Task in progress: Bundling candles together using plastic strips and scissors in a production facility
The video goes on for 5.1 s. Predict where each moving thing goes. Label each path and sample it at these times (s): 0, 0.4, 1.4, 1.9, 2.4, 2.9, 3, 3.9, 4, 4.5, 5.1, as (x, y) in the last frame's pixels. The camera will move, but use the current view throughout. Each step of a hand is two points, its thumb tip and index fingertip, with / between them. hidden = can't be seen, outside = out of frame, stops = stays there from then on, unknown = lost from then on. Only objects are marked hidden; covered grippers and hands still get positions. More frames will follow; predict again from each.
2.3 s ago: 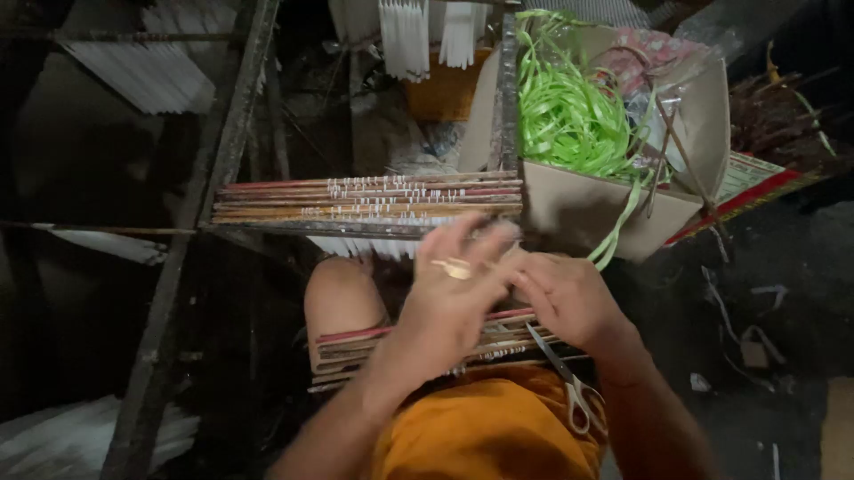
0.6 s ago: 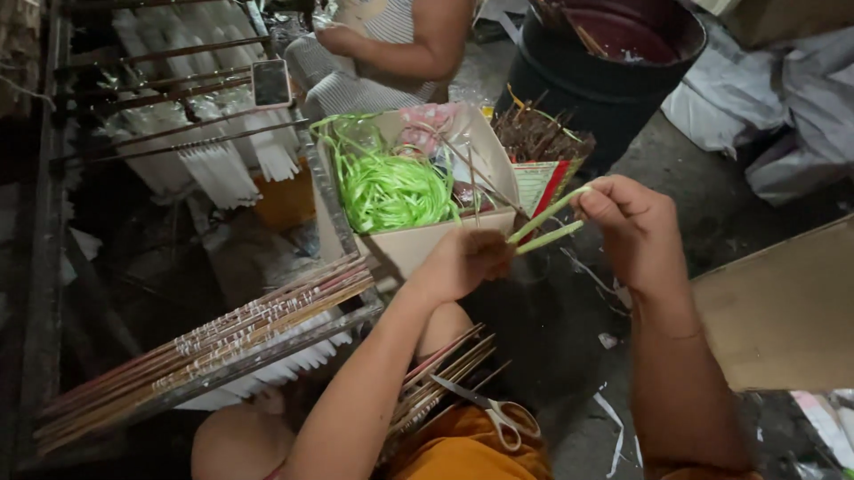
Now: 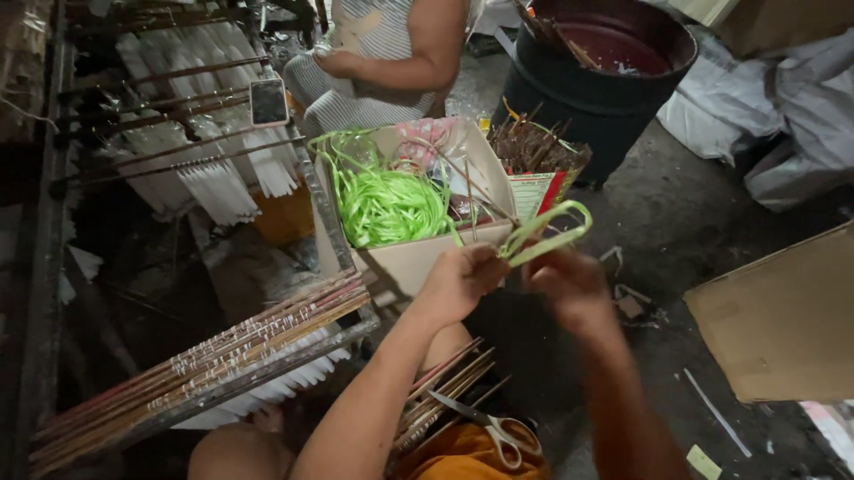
green plastic strip: (547, 233) (557, 249) (580, 237) (540, 221) (518, 259) (494, 301) (490, 290) (529, 275) (544, 276) (559, 254) (497, 281)
left hand: (509, 267)/(501, 280) (514, 287)/(510, 293) (509, 269)/(516, 264) (482, 272)/(490, 284) (479, 296)/(479, 299) (496, 274)/(492, 266) (497, 264)/(496, 263) (500, 302)/(508, 303) (484, 295)/(494, 305) (491, 297)/(483, 312) (487, 299)/(480, 291)
right hand: (527, 274)/(527, 266) (531, 243)/(528, 244) (573, 225)/(578, 241) (628, 238)/(649, 229) (480, 291)/(473, 279) (501, 261)/(489, 266) (501, 256)/(490, 258) (614, 226)/(622, 212) (660, 216)/(684, 203) (623, 204)/(665, 162) (538, 270)/(523, 273)

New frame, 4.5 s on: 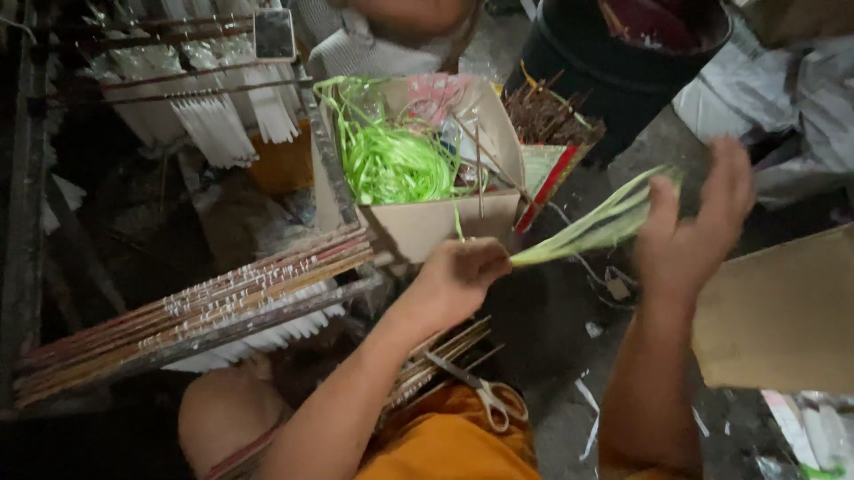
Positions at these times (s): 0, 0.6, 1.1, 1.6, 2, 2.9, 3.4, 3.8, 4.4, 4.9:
green plastic strip: (587, 227) (517, 249) (512, 260) (515, 260) (498, 240) (533, 244) (619, 241) (628, 272) (537, 261) (524, 252)
left hand: (510, 265)/(500, 279) (504, 267)/(497, 258) (509, 242)/(516, 242) (514, 247)/(517, 248) (493, 231)/(507, 233) (515, 271)/(519, 267) (519, 249)/(526, 248) (518, 301)/(524, 308) (493, 287)/(487, 299) (490, 267)/(487, 262)
right hand: (664, 180)/(721, 138) (562, 242)/(547, 243) (502, 241)/(508, 261) (502, 263)/(511, 283) (492, 258)/(499, 243) (510, 255)/(515, 250) (749, 227)/(746, 232) (793, 242)/(782, 241) (510, 289)/(505, 255) (549, 252)/(548, 249)

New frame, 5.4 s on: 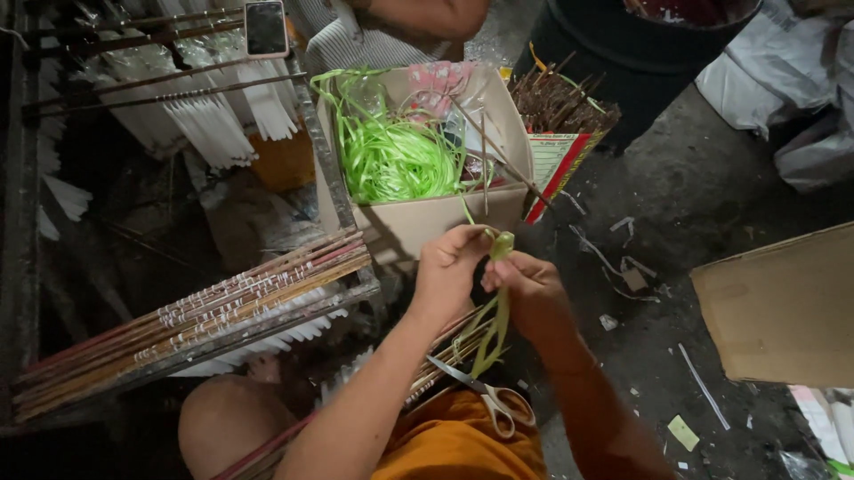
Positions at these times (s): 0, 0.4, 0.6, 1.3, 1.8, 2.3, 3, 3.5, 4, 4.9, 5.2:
green plastic strip: (499, 280) (499, 289) (494, 273) (483, 269) (470, 279) (529, 309) (527, 282) (418, 303) (450, 267) (475, 295) (462, 289)
left hand: (490, 236)/(495, 232) (496, 243)/(502, 235) (498, 245)/(497, 215) (521, 304)/(533, 316) (488, 261)/(492, 265) (506, 335)/(512, 336) (519, 286)/(515, 297) (517, 331)/(520, 307) (524, 316)/(532, 304) (517, 351)/(517, 351) (493, 308)/(481, 318)
right hand: (495, 260)/(490, 274) (490, 271)/(489, 278) (495, 279)/(512, 226) (519, 274)/(528, 271) (477, 389)/(473, 381) (505, 281)/(504, 262) (529, 290)/(522, 298) (520, 338)/(525, 284) (536, 329)/(534, 328) (510, 340)/(523, 334) (475, 393)/(493, 396)

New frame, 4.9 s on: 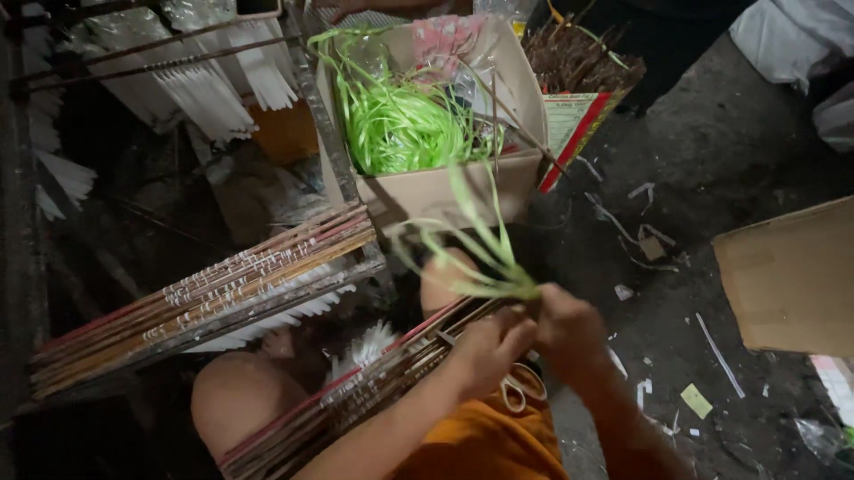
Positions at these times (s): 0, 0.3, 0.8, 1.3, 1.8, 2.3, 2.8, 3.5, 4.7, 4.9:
green plastic strip: (487, 267) (473, 261) (483, 293) (496, 279) (536, 283) (429, 275) (463, 264) (456, 278) (473, 268) (457, 265)
left hand: (531, 325)/(531, 325) (506, 280)/(493, 290) (479, 308)/(496, 306) (471, 279)/(490, 267) (513, 274)/(516, 275) (519, 294)/(512, 298) (512, 289)/(513, 305) (477, 272)/(478, 286) (500, 265)/(503, 263) (500, 261)/(504, 259)
right hand: (524, 313)/(537, 307) (486, 366)/(505, 369) (485, 314)/(493, 315) (510, 277)/(505, 273) (569, 295)/(566, 292) (532, 327)/(521, 303) (509, 357)/(495, 316) (494, 337)/(489, 345) (552, 255)/(546, 240) (528, 261)/(522, 246)

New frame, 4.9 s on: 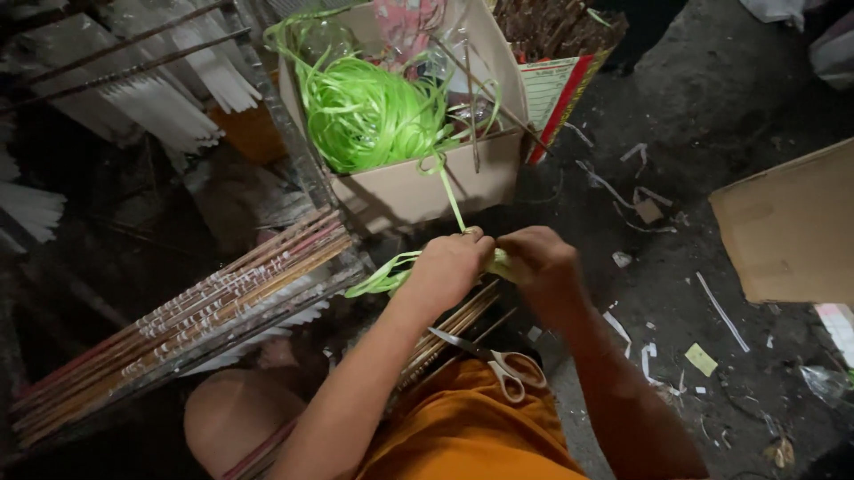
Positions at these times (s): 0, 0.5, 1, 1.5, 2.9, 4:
green plastic strip: (434, 267) (396, 281) (445, 261) (461, 265) (413, 292) (390, 305)
white-handled scissors: (495, 359) (495, 359) (495, 359) (495, 359) (469, 235) (455, 244)
left hand: (478, 257)/(483, 255) (490, 269)/(483, 269) (499, 265)/(493, 283) (473, 230)/(470, 234) (432, 268)/(432, 284) (411, 284)/(412, 296)
right hand: (506, 256)/(498, 241) (509, 277)/(501, 252) (501, 279)/(501, 287) (482, 334)/(489, 343) (477, 254)/(465, 235) (488, 258)/(450, 240)

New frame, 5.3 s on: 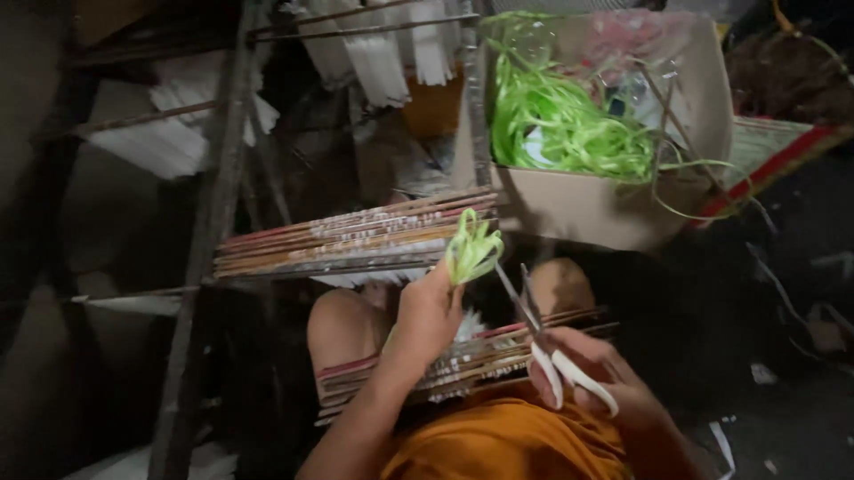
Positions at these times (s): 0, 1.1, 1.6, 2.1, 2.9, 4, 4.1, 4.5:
green plastic strip: (471, 249) (460, 290) (456, 290) (474, 311) (477, 298) (489, 327) (488, 327) (466, 309)
white-handled scissors: (542, 340) (511, 356) (509, 357) (522, 335) (513, 340) (537, 266) (542, 263) (541, 256)
left hand: (461, 284)/(460, 235) (435, 307)/(454, 282) (424, 296)/(445, 278) (448, 311)/(474, 289) (442, 314)/(478, 287) (509, 346)/(491, 362) (508, 348)/(489, 361) (485, 313)/(481, 324)
right hand: (583, 393)/(525, 353) (547, 406)/(490, 356) (551, 398)/(488, 363) (557, 372)/(501, 332) (552, 376)/(485, 337) (499, 322)/(509, 251) (497, 314)/(509, 251) (500, 316)/(520, 246)

